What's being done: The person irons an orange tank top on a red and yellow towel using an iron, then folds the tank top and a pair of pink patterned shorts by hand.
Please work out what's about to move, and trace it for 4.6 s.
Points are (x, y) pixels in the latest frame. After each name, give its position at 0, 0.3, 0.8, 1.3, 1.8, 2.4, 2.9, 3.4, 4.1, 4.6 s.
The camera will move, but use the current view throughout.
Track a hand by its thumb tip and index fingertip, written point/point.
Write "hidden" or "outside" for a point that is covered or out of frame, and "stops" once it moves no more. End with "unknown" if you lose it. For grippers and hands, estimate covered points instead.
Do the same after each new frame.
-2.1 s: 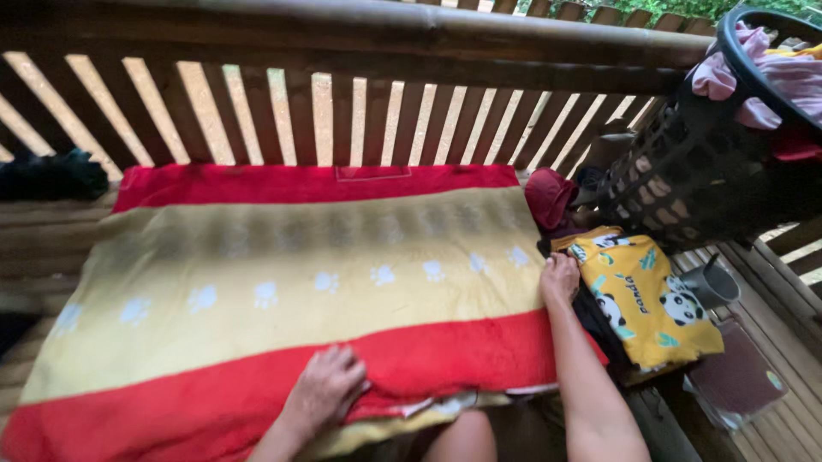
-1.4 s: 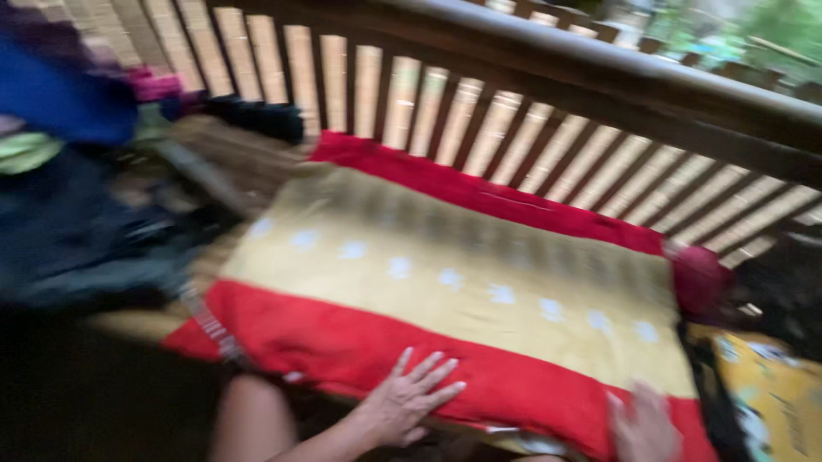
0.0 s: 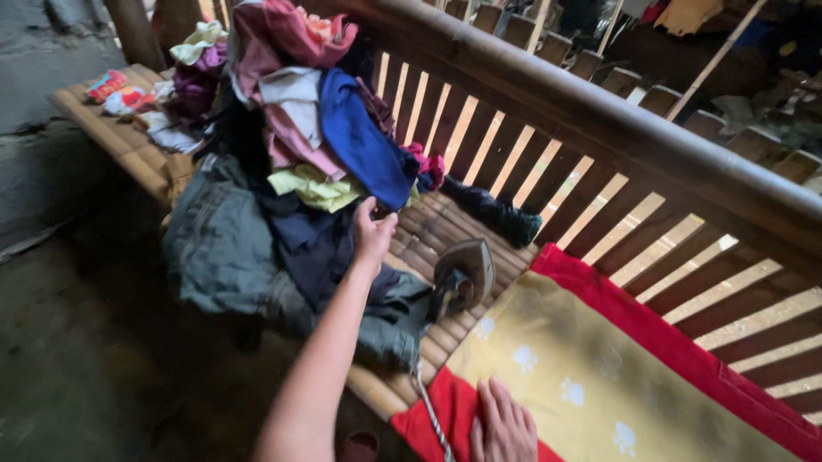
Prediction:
orange tank top: (322, 30) (322, 30) (322, 30) (322, 30) (322, 30) (327, 91) (349, 294) outside outside outside
royal blue garment: (363, 139) (363, 139) (357, 140) (382, 196) (381, 336) stops
pink and white garment: (285, 83) (285, 83) (285, 83) (285, 83) (285, 83) (341, 141) (348, 207) (359, 221) stops
left hand: (395, 215)/(379, 198) (387, 178)/(373, 172) (363, 148)/(359, 152) (371, 281)/(368, 274) (379, 158)/(374, 118) (335, 173)/(328, 164) (383, 296)/(372, 291) (447, 404)/(437, 410) outside outside
right hand: (476, 422)/(486, 384) (477, 424)/(486, 389) (470, 421)/(480, 387) (470, 418)/(481, 382) (473, 413)/(483, 379) (470, 409)/(480, 376) (462, 409)/(473, 375) (478, 451)/(482, 418) outside outside

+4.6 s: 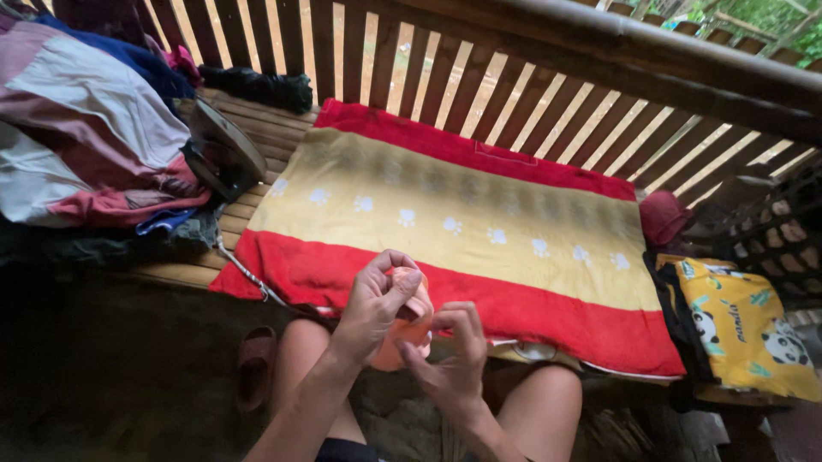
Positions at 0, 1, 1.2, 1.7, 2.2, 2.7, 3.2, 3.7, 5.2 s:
orange tank top: (405, 323) (430, 316) (430, 286) (461, 291) (472, 263) (476, 256) (479, 244) (499, 231) (471, 223)
left hand: (415, 274)/(413, 275) (384, 267)/(386, 263) (357, 239)/(355, 237) (324, 202)/(326, 202) (340, 197)/(378, 176) (329, 196)/(337, 201) (364, 204)/(335, 190) (379, 170)/(375, 163) (379, 264)/(382, 260)
right hand: (411, 336)/(435, 326) (481, 314)/(468, 309) (518, 305)/(503, 298) (584, 329)/(582, 328) (592, 273)/(600, 272) (620, 275)/(605, 255) (623, 278)/(627, 278) (645, 253)/(650, 244) (545, 299)/(539, 294)

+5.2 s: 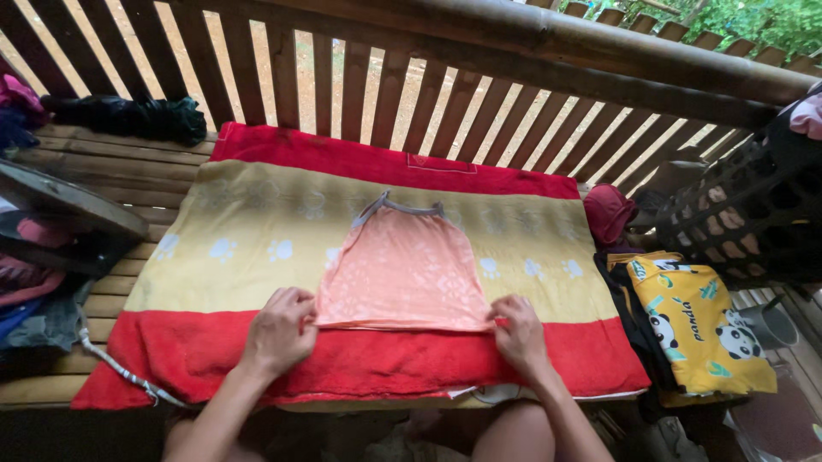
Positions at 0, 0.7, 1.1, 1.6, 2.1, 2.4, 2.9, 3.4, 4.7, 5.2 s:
orange tank top: (403, 269) (393, 272) (404, 278) (407, 277) (403, 273) (408, 272) (400, 271) (388, 279) (392, 272) (391, 280)
left hand: (308, 320)/(311, 315) (350, 231)/(352, 215) (360, 226)/(351, 224) (337, 233)/(332, 219) (320, 303)/(306, 298) (317, 309)/(314, 304) (316, 302)/(316, 293) (443, 241)/(438, 218) (458, 256)/(463, 250) (476, 274)/(471, 237)
right hand: (501, 323)/(494, 318) (441, 227)/(443, 211) (375, 225)/(371, 218) (356, 240)/(364, 205) (341, 226)/(342, 220) (337, 217)/(344, 209) (390, 251)/(390, 243) (451, 234)/(456, 237) (484, 305)/(492, 300) (492, 324)/(496, 323)

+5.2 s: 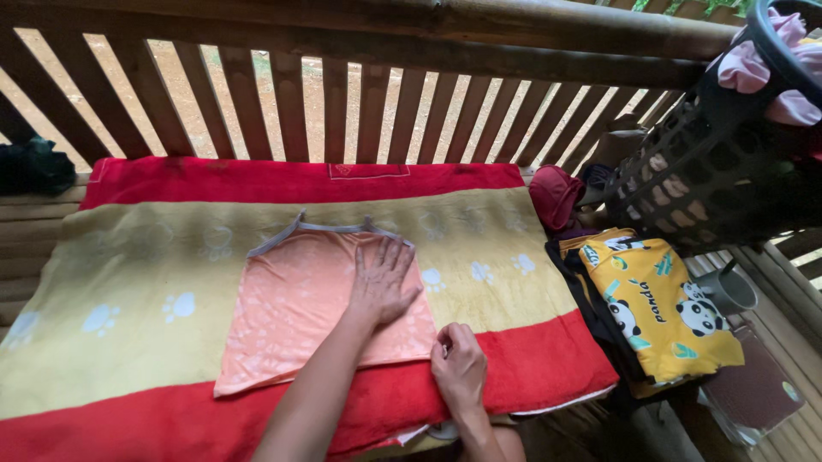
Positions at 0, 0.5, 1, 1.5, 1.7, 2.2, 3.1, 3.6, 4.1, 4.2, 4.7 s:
orange tank top: (324, 308) (339, 296) (339, 294) (338, 289) (339, 289) (339, 293) (349, 295) (340, 295) stops
left hand: (419, 288)/(410, 247) (344, 381)/(342, 342) (244, 352)/(222, 345) (232, 355)/(226, 348) (230, 357)/(225, 350) (196, 365)/(180, 356) (257, 356)/(235, 341) (232, 360)/(225, 356) stops
right hand: (438, 343)/(443, 340) (444, 337)/(447, 339) (436, 345)/(432, 339) (445, 347)/(443, 337) (445, 346)/(446, 342) (446, 342)/(459, 347) (440, 330)/(450, 328) (447, 334)/(456, 340) (453, 347)/(442, 342) (452, 348)/(442, 344) (451, 357)/(457, 354)

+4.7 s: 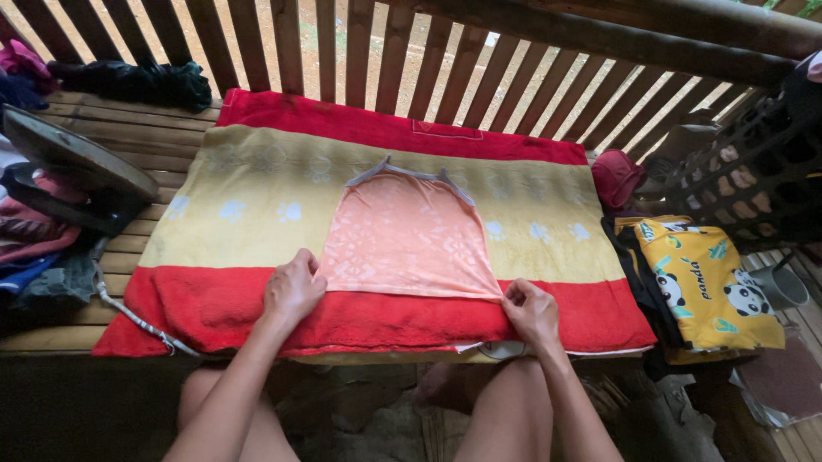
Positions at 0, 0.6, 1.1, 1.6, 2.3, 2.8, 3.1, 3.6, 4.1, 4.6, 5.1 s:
dark teal clothes iron: (78, 172) (78, 172) (78, 172) (294, 244) (333, 245) (332, 244) (330, 254) (331, 257) (331, 260) (326, 265) (325, 244)
left hand: (321, 275)/(311, 267) (104, 250)/(30, 258) (73, 170)/(36, 165) (301, 197)/(296, 214) (338, 198)/(317, 198) (336, 199)/(314, 196) (335, 209)/(313, 206) (336, 214)/(316, 210) (336, 214)/(316, 212) (332, 222)/(312, 216) (334, 198)/(310, 193)
right hand: (504, 299)/(509, 298) (461, 280)/(464, 253) (423, 308)/(418, 273) stops

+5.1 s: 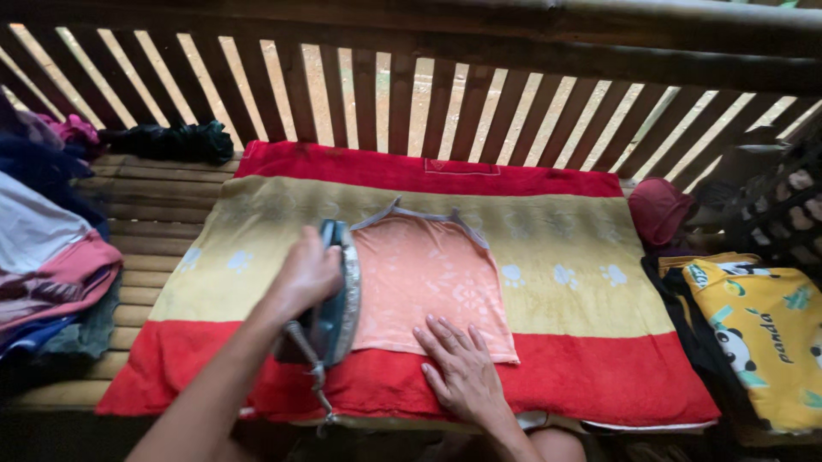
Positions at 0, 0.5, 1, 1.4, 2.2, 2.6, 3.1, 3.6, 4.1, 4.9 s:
dark teal clothes iron: (325, 295) (361, 269) (362, 268) (363, 266) (363, 267) (366, 268) (382, 245) (380, 248) (383, 255) (392, 259)
left hand: (334, 247)/(313, 242) (370, 222)/(352, 217) (372, 226)/(355, 220) (372, 226)/(354, 222) (373, 222)/(353, 219) (383, 229)/(364, 222) (399, 206)/(382, 201) (396, 210)/(380, 207) (399, 217)/(384, 218) (410, 222)/(391, 214)

